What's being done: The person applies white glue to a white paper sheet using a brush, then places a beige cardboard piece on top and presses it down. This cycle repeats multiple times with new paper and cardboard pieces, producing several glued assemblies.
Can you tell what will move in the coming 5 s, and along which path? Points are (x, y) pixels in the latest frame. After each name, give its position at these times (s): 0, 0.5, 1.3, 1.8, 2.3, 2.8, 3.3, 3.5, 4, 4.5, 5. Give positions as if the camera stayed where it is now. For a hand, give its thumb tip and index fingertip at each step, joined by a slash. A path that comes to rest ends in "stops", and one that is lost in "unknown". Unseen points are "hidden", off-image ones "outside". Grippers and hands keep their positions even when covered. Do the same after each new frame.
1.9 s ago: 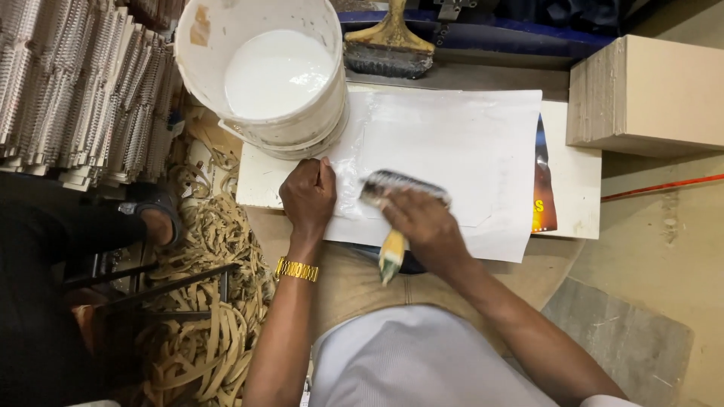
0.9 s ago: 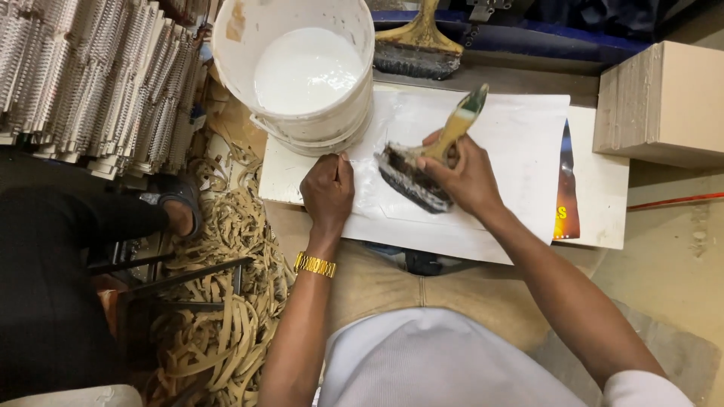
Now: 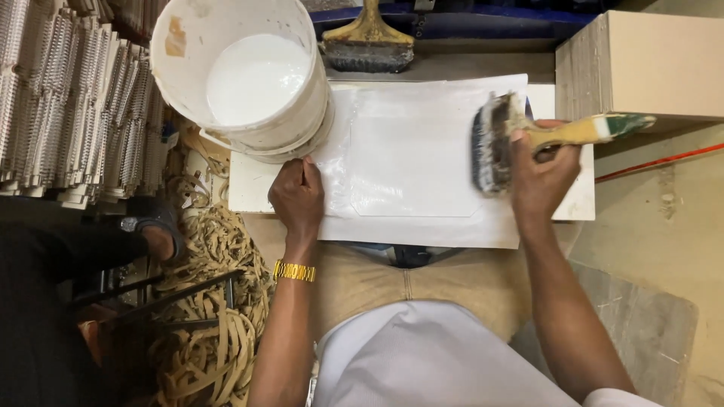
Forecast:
wide glue brush with green-tipped wooden handle: (534, 138) (521, 197) (385, 263) (373, 236) (409, 88) (534, 144) (547, 117) (451, 66) (435, 50) stops
beige cardboard piece: (673, 66) (673, 66) (673, 66) (673, 66) (673, 66) (673, 66) (673, 66) (673, 66) (673, 66) (673, 66) (723, 82)
right hand: (516, 136)/(536, 127) (503, 200)/(515, 196) (375, 262)/(366, 254) (372, 244)/(365, 229) (395, 90)/(408, 77) (515, 142)/(535, 137) (522, 117)/(553, 87) (443, 78)/(447, 58) (572, 43)/(596, 30) (605, 77)/(645, 72) (616, 75)/(640, 85)

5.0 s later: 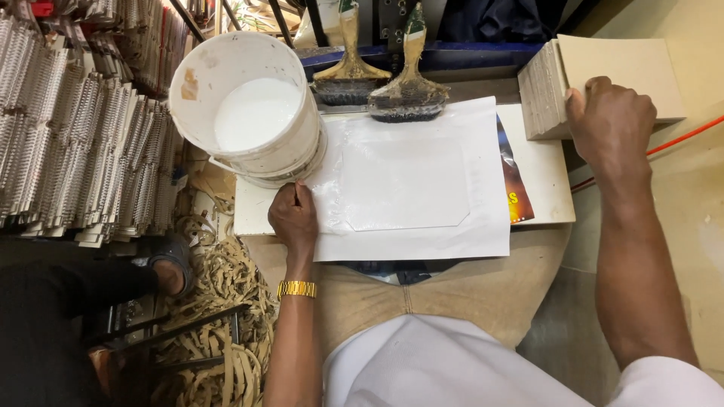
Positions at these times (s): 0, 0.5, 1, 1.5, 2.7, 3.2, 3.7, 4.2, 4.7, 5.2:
beige cardboard piece: (620, 79) (534, 139) (441, 203) (449, 254) (412, 180) stops
left hand: (296, 182)/(305, 201) (346, 225)/(394, 234) (368, 236)/(372, 229) (366, 228)/(379, 220) (350, 200)/(353, 179) stops

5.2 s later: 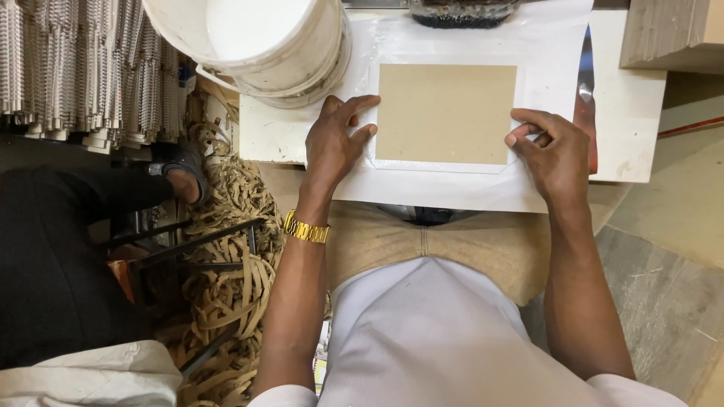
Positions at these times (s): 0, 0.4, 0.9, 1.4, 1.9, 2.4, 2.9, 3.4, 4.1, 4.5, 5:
left hand: (370, 129)/(376, 102) (371, 129)/(375, 102) (371, 129)/(376, 102) (372, 129)/(376, 101) (373, 128)/(376, 100) (373, 128)/(377, 100) (372, 128)/(377, 101) (372, 127)/(377, 101) (376, 129)/(384, 111) (426, 136)/(417, 112) (428, 137)/(437, 87)
right hand: (509, 139)/(516, 114) (510, 140)/(516, 114) (509, 139)/(515, 114) (510, 138)/(514, 114) (510, 136)/(513, 112) (510, 137)/(513, 113) (510, 139)/(515, 114) (509, 139)/(514, 113) (512, 142)/(506, 121) (461, 130)/(461, 122) (443, 131)/(445, 98)

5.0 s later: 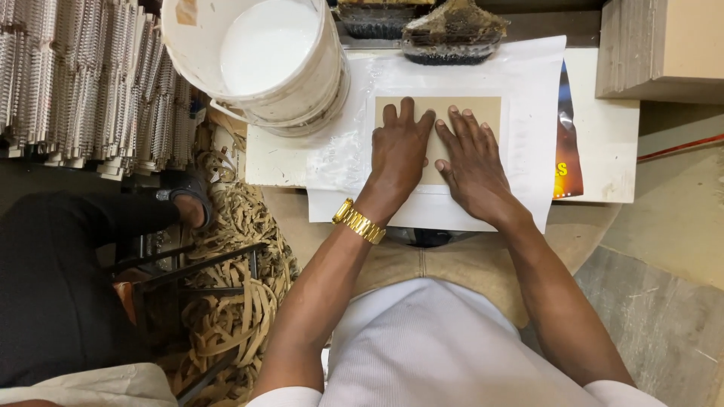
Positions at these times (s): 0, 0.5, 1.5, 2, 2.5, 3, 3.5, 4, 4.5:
beige cardboard piece: (437, 140) (437, 140) (437, 140) (436, 141) hidden hidden hidden (6, 199) (155, 154)
cover sheet with white back and blue tree print: (437, 140) (437, 140) (437, 140) (437, 140) (625, 82) (525, 155) (360, 196) (12, 195) (158, 152)
left hand: (423, 162)/(430, 117) (421, 163)/(425, 135) (412, 185)/(413, 159) (406, 216)/(418, 206) (405, 202)/(411, 192) (422, 211)/(433, 193) (311, 236)/(280, 237) (73, 279)/(27, 283) (178, 244)/(140, 221)
right hand: (436, 156)/(438, 126) (424, 199)/(426, 163) (417, 187)/(420, 175) (417, 186)/(422, 184) (638, 163)/(645, 167) (591, 191)/(589, 176) (492, 164)/(480, 164) (447, 168)/(451, 152) (449, 168)/(453, 152)

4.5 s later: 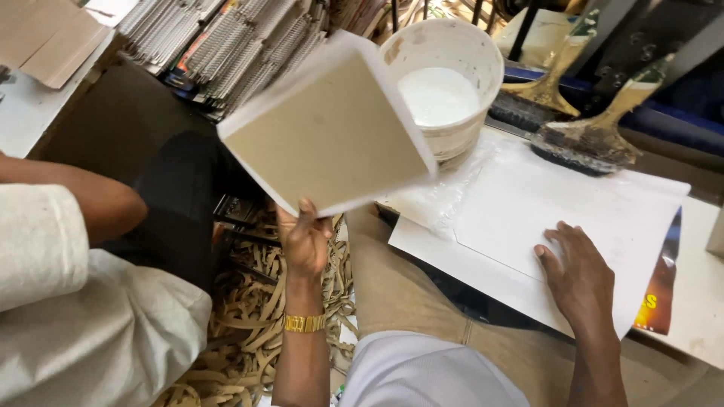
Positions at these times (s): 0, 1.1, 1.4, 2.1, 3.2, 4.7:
beige cardboard piece: (328, 133) (532, 237) (529, 227) stops
cover sheet with white back and blue tree print: (328, 133) (529, 236) (526, 227) stops
left hand: (309, 203)/(285, 176) (503, 210)/(513, 187) (502, 201)/(515, 173) (510, 188)/(521, 181) (519, 198)/(529, 192) (532, 206)/(514, 176)
right hand: (544, 245)/(549, 235) (580, 222)/(569, 201) (566, 219)/(571, 196) (548, 217)/(547, 191) (555, 213)/(549, 205) (549, 225)/(580, 206)

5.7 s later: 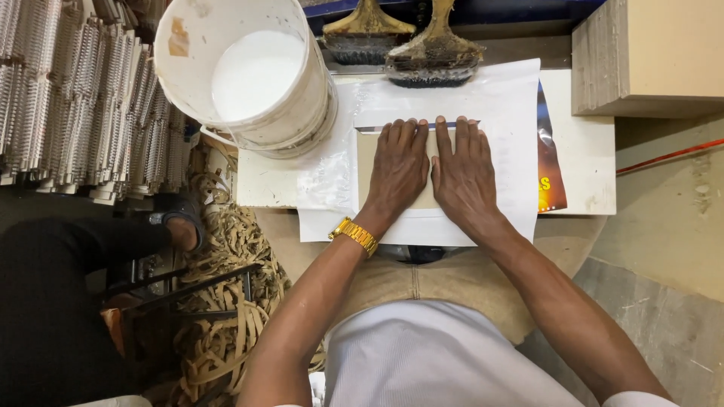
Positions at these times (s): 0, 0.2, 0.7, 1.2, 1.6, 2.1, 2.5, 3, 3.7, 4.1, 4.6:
left hand: (426, 151)/(426, 126) (421, 148)/(425, 128) (415, 144)/(422, 132) (394, 147)/(404, 135) (378, 149)/(386, 124) (384, 144)/(387, 126) (389, 145)/(394, 137) (392, 153)/(388, 126) (392, 156)/(371, 135) (406, 167)/(416, 130) (398, 161)/(395, 127)
right hand: (434, 156)/(441, 123) (433, 148)/(436, 122) (419, 149)/(424, 120) (445, 150)/(466, 120) (444, 151)/(467, 125) (444, 151)/(437, 122) (413, 153)/(400, 129) (414, 157)/(407, 129) (477, 166)/(466, 131) (450, 161)/(436, 130) (458, 151)/(454, 122)

